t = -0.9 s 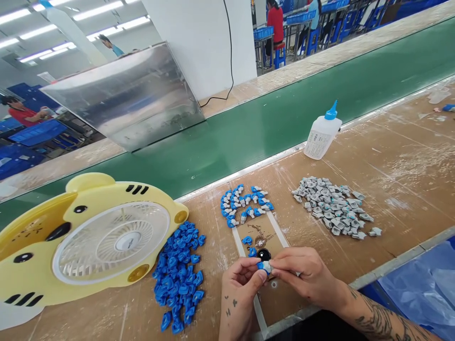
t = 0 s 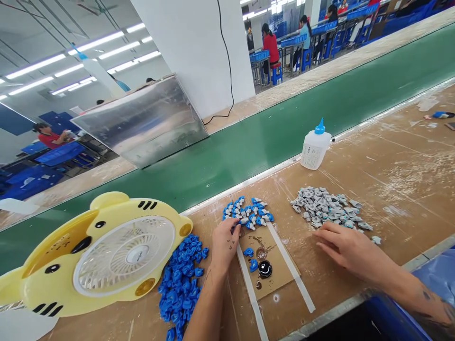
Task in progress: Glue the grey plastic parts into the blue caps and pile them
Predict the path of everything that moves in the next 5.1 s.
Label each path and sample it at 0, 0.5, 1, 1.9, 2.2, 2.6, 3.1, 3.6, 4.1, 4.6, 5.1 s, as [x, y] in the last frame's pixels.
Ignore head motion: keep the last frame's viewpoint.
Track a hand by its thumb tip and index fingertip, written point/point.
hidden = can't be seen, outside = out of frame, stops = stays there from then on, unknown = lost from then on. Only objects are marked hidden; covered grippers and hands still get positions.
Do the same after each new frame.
small grey plastic part: [247, 249] [236, 234] [236, 234] [236, 234] [236, 234] [236, 234] [236, 234] [236, 234] [236, 234] hidden hidden
blue plastic cap: hidden hidden [245, 272] [258, 279] [255, 284] [259, 273] [262, 273] [266, 269] [262, 266] [231, 229] [231, 236]
small grey plastic part: hidden hidden hidden [304, 257] [296, 261] [294, 259] [293, 258] [273, 263] [267, 265] [235, 233] [236, 233]
small grey plastic part: hidden hidden hidden [306, 230] [306, 230] [306, 230] [306, 230] [306, 230] [306, 230] [303, 238] [300, 246]
left hand: [236, 225]/[240, 221] [207, 255]/[215, 249] [246, 276]/[241, 265] [258, 283]/[255, 276] [254, 286]/[248, 281] [260, 277]/[257, 270] [263, 275]/[262, 269] [268, 270]/[260, 268] [264, 266]/[260, 261] [226, 235]/[231, 229] [195, 272]/[210, 267]

